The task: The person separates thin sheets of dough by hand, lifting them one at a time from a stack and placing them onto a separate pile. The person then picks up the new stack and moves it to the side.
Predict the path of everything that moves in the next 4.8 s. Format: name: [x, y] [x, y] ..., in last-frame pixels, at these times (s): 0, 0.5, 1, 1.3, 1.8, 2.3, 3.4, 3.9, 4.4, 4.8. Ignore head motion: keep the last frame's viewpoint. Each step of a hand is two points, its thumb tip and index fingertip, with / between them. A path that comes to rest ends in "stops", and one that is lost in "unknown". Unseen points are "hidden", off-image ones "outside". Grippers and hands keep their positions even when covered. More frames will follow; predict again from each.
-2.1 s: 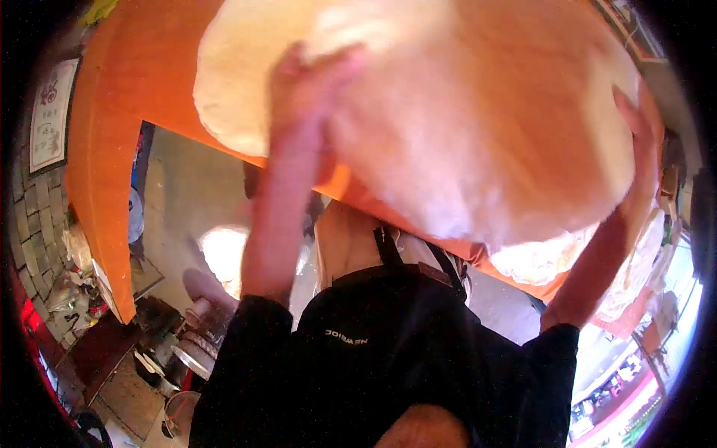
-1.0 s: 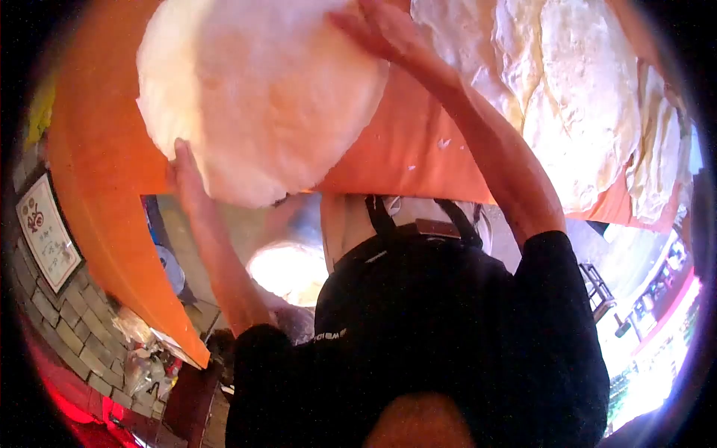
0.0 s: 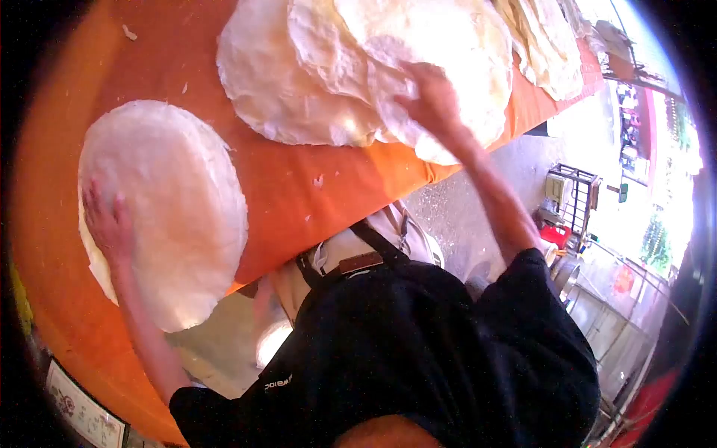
stack of thin round dough sheets: [420, 34] [434, 29] [438, 43] [433, 50] [424, 46] [414, 29] [407, 52] [412, 54] [443, 57] [455, 84]
left hand: [116, 194]/[94, 176] [315, 148]/[299, 127] [382, 84]/[393, 73] [395, 88]/[392, 77] [420, 98]/[409, 84] [379, 103]/[365, 94] [364, 108]/[370, 100] [367, 101]/[379, 93] [402, 136]/[395, 133] [424, 145]/[416, 144]
right hand: [395, 96]/[400, 67] [457, 75]/[449, 66] [444, 103]/[444, 101] [438, 112]/[433, 91] [425, 91]/[426, 87] [434, 64]/[432, 54] [410, 109]/[411, 108] [435, 100]/[424, 88] [465, 94]/[461, 93] [477, 129]/[473, 125]

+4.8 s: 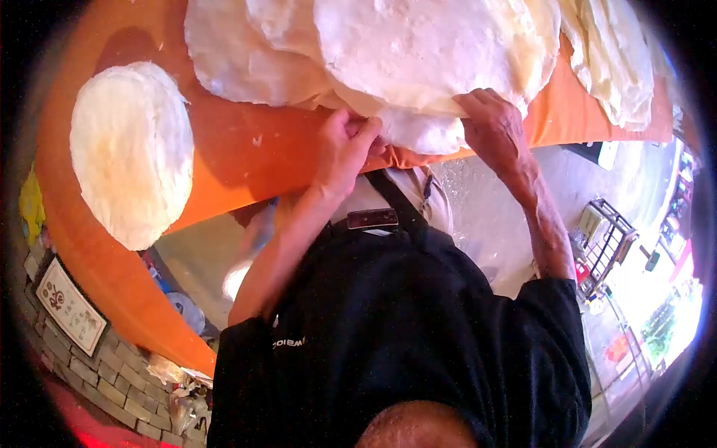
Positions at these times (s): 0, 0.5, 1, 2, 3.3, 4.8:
stack of thin round dough sheets: [423, 43] [424, 57] [426, 30] [446, 23] outside outside
left hand: [378, 120]/[374, 116] [378, 114]/[389, 114] [381, 109]/[399, 101] [373, 118]/[374, 121] [318, 66]/[322, 64] [293, 58]/[295, 57]
right hand: [468, 115]/[464, 108] [445, 137]/[445, 110] [475, 100]/[470, 85] [471, 98]/[465, 95] outside [391, 14]/[386, 10]

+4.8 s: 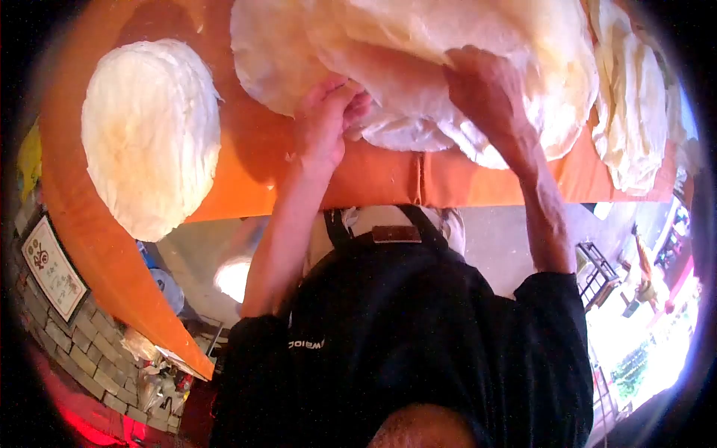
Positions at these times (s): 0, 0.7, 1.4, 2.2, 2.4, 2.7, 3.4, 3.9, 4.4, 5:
stack of thin round dough sheets: [437, 20] [422, 25] [574, 63] [411, 55] [410, 65] [427, 58] [352, 56] [366, 83] [152, 177] [144, 155]
left hand: [349, 85]/[349, 83] [360, 61]/[371, 51] [388, 98]/[392, 84] [370, 132]/[380, 127] [376, 138]/[377, 129] [358, 134]/[366, 124] [231, 122]/[246, 104] [273, 111]/[268, 102] [108, 176]/[107, 154] [107, 204]/[95, 204]
right hand: [457, 70]/[453, 64] [405, 67]/[420, 62] [635, 53]/[637, 56] [394, 136]/[399, 131] [366, 147]/[380, 118] [337, 124]/[347, 114] [473, 58]/[468, 49] [478, 71]/[469, 65] unknown

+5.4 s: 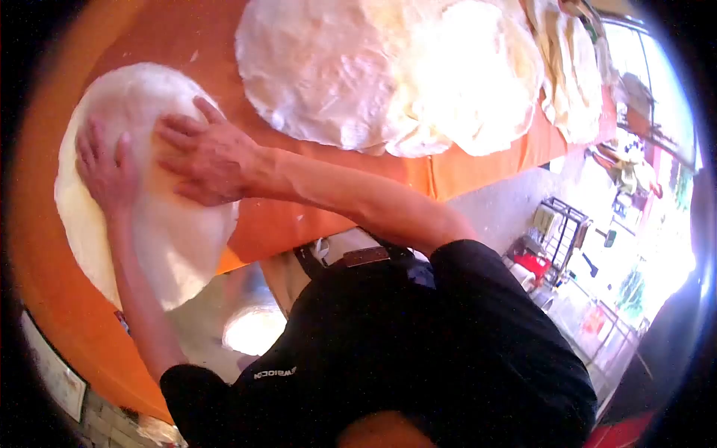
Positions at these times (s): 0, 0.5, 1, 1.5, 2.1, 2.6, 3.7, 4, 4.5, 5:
stack of thin round dough sheets: [319, 67] [319, 67] [343, 58] [457, 77] [463, 62] [466, 75] [475, 75] [593, 75] [474, 15] [389, 21]
left hand: [120, 136]/[96, 118] [144, 129]/[123, 103] [405, 174]/[403, 172] [428, 105]/[438, 105] [452, 110]/[447, 112] [459, 121]/[455, 118] [478, 112]/[484, 117] [433, 105]/[431, 109] [364, 76]/[365, 79] [363, 63]/[360, 54]
right hand: [186, 190]/[168, 160] [460, 139]/[472, 109] [455, 69]/[445, 78] [532, 107]/[523, 104] [527, 104]/[523, 97] [501, 130]/[499, 122] [496, 132]/[499, 122] [613, 89]/[610, 85] [476, 50]/[469, 45] [412, 51]/[407, 43]

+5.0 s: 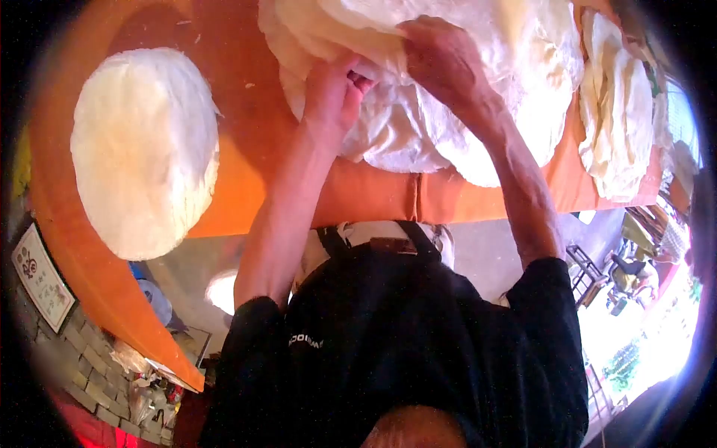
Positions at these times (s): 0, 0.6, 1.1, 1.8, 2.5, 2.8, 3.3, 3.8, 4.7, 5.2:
stack of thin round dough sheets: [414, 17] [591, 29] [418, 8] [470, 52] [506, 92] [509, 97] [504, 104] [507, 114] [531, 112] [485, 110]
left hand: [355, 59]/[356, 49] [352, 43]/[362, 37] [327, 41]/[353, 40] [372, 76]/[382, 80] [426, 120]/[420, 114] [425, 123]/[420, 113] [447, 128]/[447, 122] [459, 126]/[465, 117] [426, 120]/[435, 118] [426, 123]/[447, 119]

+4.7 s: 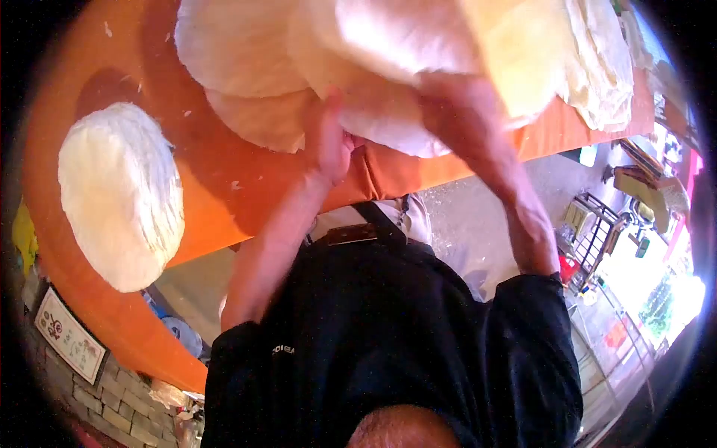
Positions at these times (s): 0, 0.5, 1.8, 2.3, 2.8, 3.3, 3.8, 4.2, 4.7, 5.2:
stack of thin round dough sheets: [448, 39] [396, 56] [563, 78] [564, 95] [628, 99] [612, 102] [346, 17] [342, 55] outside outside
left hand: [336, 89]/[356, 85] [326, 91]/[362, 80] outside outside outside [288, 44]/[288, 33] [295, 130]/[288, 114] [287, 140]/[290, 121] [243, 106]/[251, 103] [255, 82]/[263, 76]
right hand: [439, 93]/[440, 90] [395, 135]/[400, 106] [669, 104]/[662, 82] [661, 132]/[635, 115] [658, 102]/[644, 84] [668, 99]/[664, 93] [380, 98]/[375, 95] [350, 157]/[351, 136] unknown

